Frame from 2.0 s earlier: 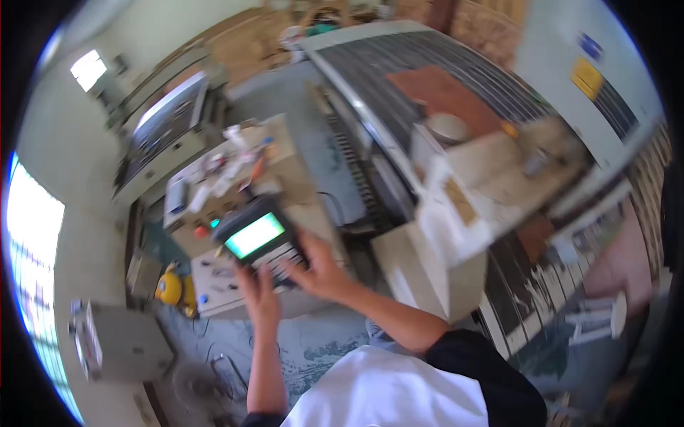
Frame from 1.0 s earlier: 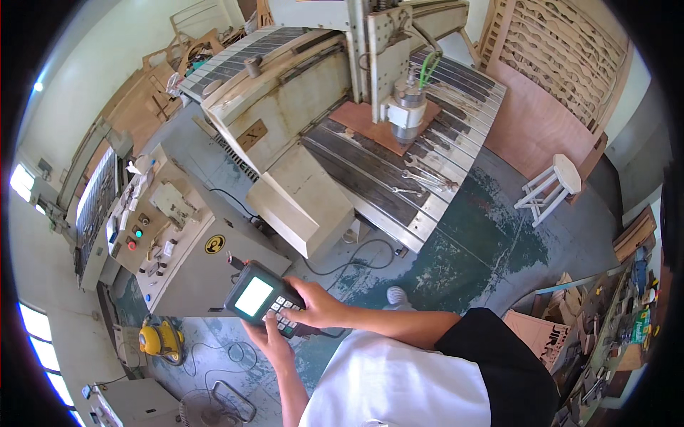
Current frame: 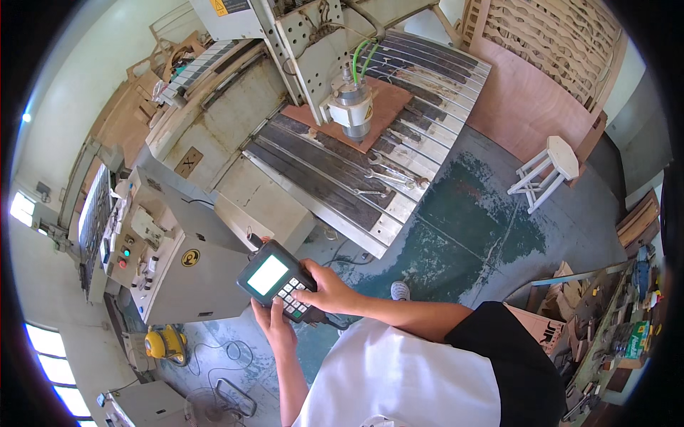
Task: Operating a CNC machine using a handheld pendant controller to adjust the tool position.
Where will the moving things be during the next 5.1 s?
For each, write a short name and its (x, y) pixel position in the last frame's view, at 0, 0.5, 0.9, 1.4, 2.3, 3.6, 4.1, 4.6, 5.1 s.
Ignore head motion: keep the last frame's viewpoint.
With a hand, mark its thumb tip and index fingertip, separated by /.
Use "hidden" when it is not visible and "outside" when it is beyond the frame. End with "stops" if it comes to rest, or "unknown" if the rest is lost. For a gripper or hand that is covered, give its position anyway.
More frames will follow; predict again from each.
black handheld CNC pendant controller: (278, 281) (278, 289) (283, 286) (290, 280) (288, 279) (289, 277) (362, 248) (470, 206) (476, 222)
left hand: (277, 299)/(261, 284) (276, 306)/(262, 292) (280, 303)/(266, 289) (290, 296)/(275, 283) (286, 295)/(272, 283) (287, 293)/(275, 281) (323, 256)/(319, 246) (359, 147)/(353, 143) (365, 128)/(357, 128)
right hand: (294, 293)/(294, 270) (296, 302)/(294, 276) (297, 300)/(299, 277) (300, 292)/(307, 272) (302, 292)/(304, 267) (305, 291)/(304, 267) (371, 260)/(374, 242) (474, 212)/(473, 206) (477, 225)/(481, 224)

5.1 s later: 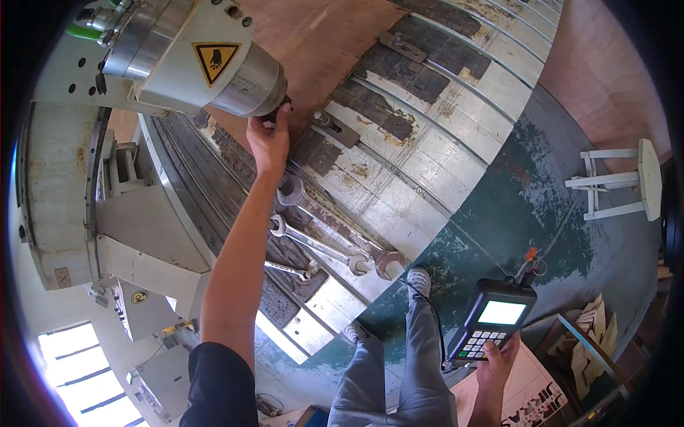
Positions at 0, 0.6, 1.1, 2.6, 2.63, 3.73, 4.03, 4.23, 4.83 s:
black handheld CNC pendant controller: (493, 322) (460, 318) (437, 321) (425, 326) (425, 326) outside outside outside (221, 402)
left hand: (286, 104)/(275, 104) (282, 108)/(275, 107) (288, 106)/(281, 104) (277, 99)/(276, 97) (276, 98)/(275, 97) outside/(277, 425) outside outside (244, 424)/(230, 406)
right hand: (488, 344)/(504, 318) (458, 345)/(485, 307) (434, 347)/(458, 309) (424, 346)/(446, 314) (425, 346)/(447, 315) outside outside outside/(248, 422) outside/(220, 391)

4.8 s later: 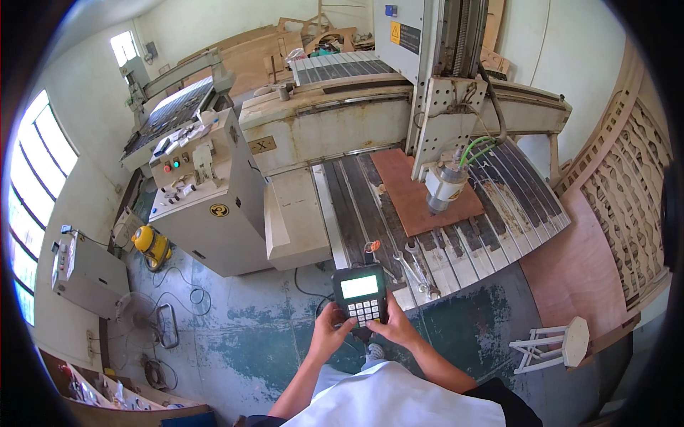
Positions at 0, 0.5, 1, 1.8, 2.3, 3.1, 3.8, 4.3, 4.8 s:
black handheld CNC pendant controller: (361, 296) (342, 288) (336, 290) (340, 296) stops
left hand: (352, 319)/(345, 307) (333, 312)/(331, 298) (325, 312)/(323, 297) (330, 319)/(327, 300) (332, 319)/(328, 301) (331, 311)/(327, 304) (329, 307)/(327, 299) (329, 311)/(325, 296) (330, 315)/(326, 299)
right hand: (367, 322)/(374, 287) (347, 318)/(361, 279) (339, 320)/(358, 283) (344, 329)/(361, 286) (345, 329)/(359, 290) (345, 330)/(361, 288) (345, 328)/(358, 289) (350, 332)/(357, 290) (346, 327)/(356, 289)

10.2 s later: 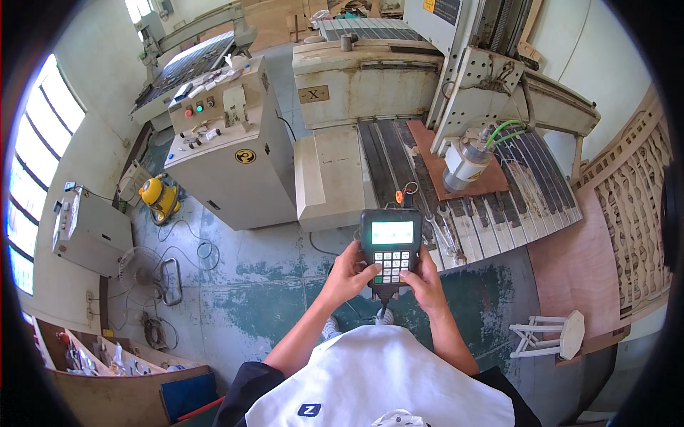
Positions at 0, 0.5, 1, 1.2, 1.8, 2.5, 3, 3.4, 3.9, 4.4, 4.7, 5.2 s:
left hand: (377, 265)/(371, 247) (379, 277)/(371, 248) (379, 280)/(371, 249) (379, 281)/(372, 248) (378, 279)/(372, 244) (378, 281)/(373, 245) (378, 281)/(373, 246) (377, 282)/(375, 246) (378, 264)/(374, 244) (376, 261)/(373, 247) (376, 260)/(374, 248) (377, 268)/(372, 246)

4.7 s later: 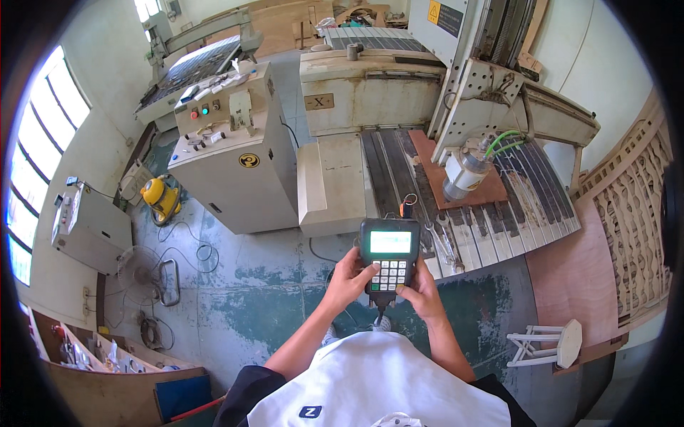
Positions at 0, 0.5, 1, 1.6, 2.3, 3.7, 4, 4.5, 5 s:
left hand: (375, 265)/(373, 254) (376, 274)/(371, 251) (376, 283)/(369, 250) (376, 265)/(372, 251) (376, 265)/(375, 250) (376, 288)/(371, 258) (377, 284)/(370, 255) (378, 280)/(371, 254) unknown

